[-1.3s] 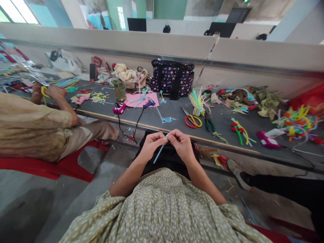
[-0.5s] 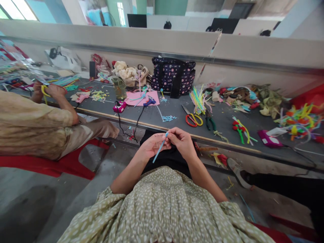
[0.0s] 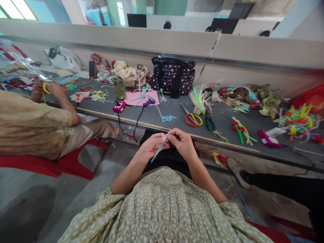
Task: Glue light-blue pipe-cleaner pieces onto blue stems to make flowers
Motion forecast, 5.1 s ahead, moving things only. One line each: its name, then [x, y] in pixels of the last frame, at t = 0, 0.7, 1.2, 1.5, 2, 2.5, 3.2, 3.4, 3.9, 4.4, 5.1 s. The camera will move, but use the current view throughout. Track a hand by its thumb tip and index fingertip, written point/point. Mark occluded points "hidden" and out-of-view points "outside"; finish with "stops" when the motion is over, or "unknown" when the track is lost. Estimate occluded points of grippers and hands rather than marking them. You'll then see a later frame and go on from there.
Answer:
light-blue pipe-cleaner stem with coiled tip: [159, 148] [167, 135] [167, 135] [167, 135] [168, 135] [168, 135] [165, 150] [169, 150] [177, 131] [181, 130] [183, 129]
left hand: [167, 139]/[164, 141] [169, 136]/[166, 140] [169, 136]/[166, 141] [169, 136]/[167, 140] [168, 137]/[167, 140] [169, 137]/[166, 141] [168, 138]/[169, 133] [169, 137]/[170, 133] [161, 129]/[160, 127] [165, 136]/[168, 135] [167, 136]/[168, 136]
right hand: [167, 135]/[168, 137] [170, 134]/[169, 135] [169, 133]/[168, 136] [169, 133]/[168, 136] [168, 135]/[169, 136] [169, 135]/[170, 137] [169, 136]/[169, 138] [169, 134]/[168, 136] [172, 132]/[171, 132] [170, 134]/[168, 133] [171, 134]/[171, 134]

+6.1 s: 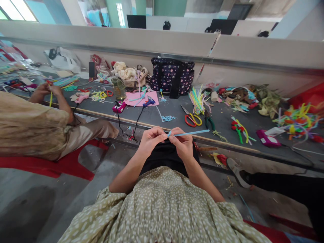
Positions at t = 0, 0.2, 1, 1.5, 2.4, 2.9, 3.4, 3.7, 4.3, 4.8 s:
light-blue pipe-cleaner stem with coiled tip: [187, 134] [187, 134] [181, 129] [184, 132] [181, 131] [183, 132] [185, 134] [181, 132] [182, 133] [184, 134]

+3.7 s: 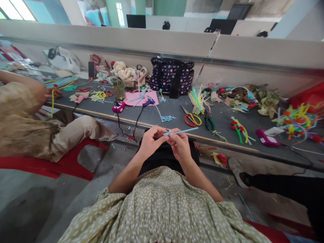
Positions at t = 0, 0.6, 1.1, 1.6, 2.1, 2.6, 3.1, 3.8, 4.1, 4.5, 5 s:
light-blue pipe-cleaner stem with coiled tip: [181, 132] [182, 133] [183, 134] [182, 133] [184, 136] [183, 134] [182, 133] [184, 135] [180, 133] [182, 134] [185, 138]

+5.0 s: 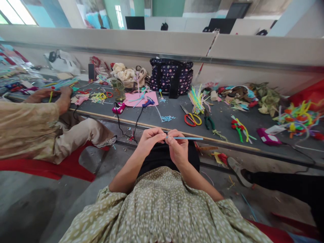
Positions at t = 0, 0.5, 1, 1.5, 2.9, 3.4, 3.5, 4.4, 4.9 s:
light-blue pipe-cleaner stem with coiled tip: [185, 138] [179, 134] [178, 135] [176, 134] [165, 141] [164, 139] [162, 140] [159, 146] [157, 136]
left hand: [167, 134]/[165, 141] [156, 125]/[161, 131] [162, 129]/[162, 129] [162, 128]/[164, 127] [166, 130]/[165, 130] [167, 130]/[165, 129] [167, 130]/[165, 128] [169, 136]/[167, 139] [164, 129]/[162, 131]
right hand: [168, 138]/[170, 141] [173, 132]/[169, 134] [170, 132]/[167, 133] [170, 132]/[166, 132] [164, 136]/[160, 138] [164, 136]/[162, 137] [167, 135]/[164, 134] [169, 132]/[169, 134] [168, 125]/[165, 124]

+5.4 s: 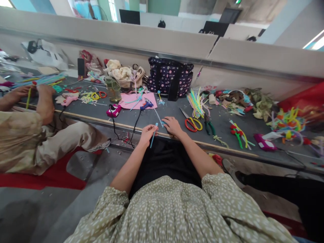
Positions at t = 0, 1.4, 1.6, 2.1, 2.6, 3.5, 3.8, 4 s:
light-blue pipe-cleaner stem with coiled tip: [153, 136] [127, 142] [129, 142] [131, 139] [147, 137] [164, 138] [171, 144] [175, 148]
blue hot glue gun: [147, 105] [147, 105] [147, 105] [148, 102] [167, 120] [178, 128] [189, 136] [194, 140]
left hand: [159, 126]/[157, 129] [129, 132]/[130, 133] [130, 132]/[131, 133] [133, 131]/[134, 131] [152, 129]/[153, 128] [177, 138]/[173, 140] [186, 148]/[184, 147] [190, 153]/[187, 151]
right hand: [164, 125]/[162, 120] [148, 102]/[150, 102] unknown

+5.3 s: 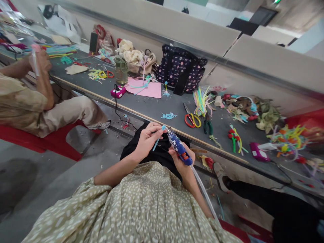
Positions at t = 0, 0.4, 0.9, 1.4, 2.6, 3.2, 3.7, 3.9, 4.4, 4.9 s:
light-blue pipe-cleaner stem with coiled tip: [158, 138] [160, 143] [161, 143] [160, 141] [159, 140] [159, 139] [155, 127] [146, 131] [146, 135] [145, 135]
blue hot glue gun: [179, 147] [179, 148] [181, 149] [181, 150] [180, 150] [179, 149] [179, 140] [180, 124] [162, 113] [176, 112]
left hand: [164, 131]/[166, 132] [165, 132]/[166, 131] [165, 133]/[166, 133] [165, 134]/[166, 133] [165, 133]/[166, 133] [164, 132]/[165, 132] [155, 127]/[157, 126] [151, 120]/[151, 121] [151, 124]/[150, 125] [153, 125]/[152, 126]
right hand: [169, 150]/[172, 151] [169, 151]/[172, 152] [169, 151]/[173, 154] [168, 150]/[174, 154] [167, 149]/[173, 154] [166, 150]/[173, 155] [169, 142]/[173, 144] [171, 127]/[173, 128] [163, 117]/[163, 115] [170, 115]/[172, 116]

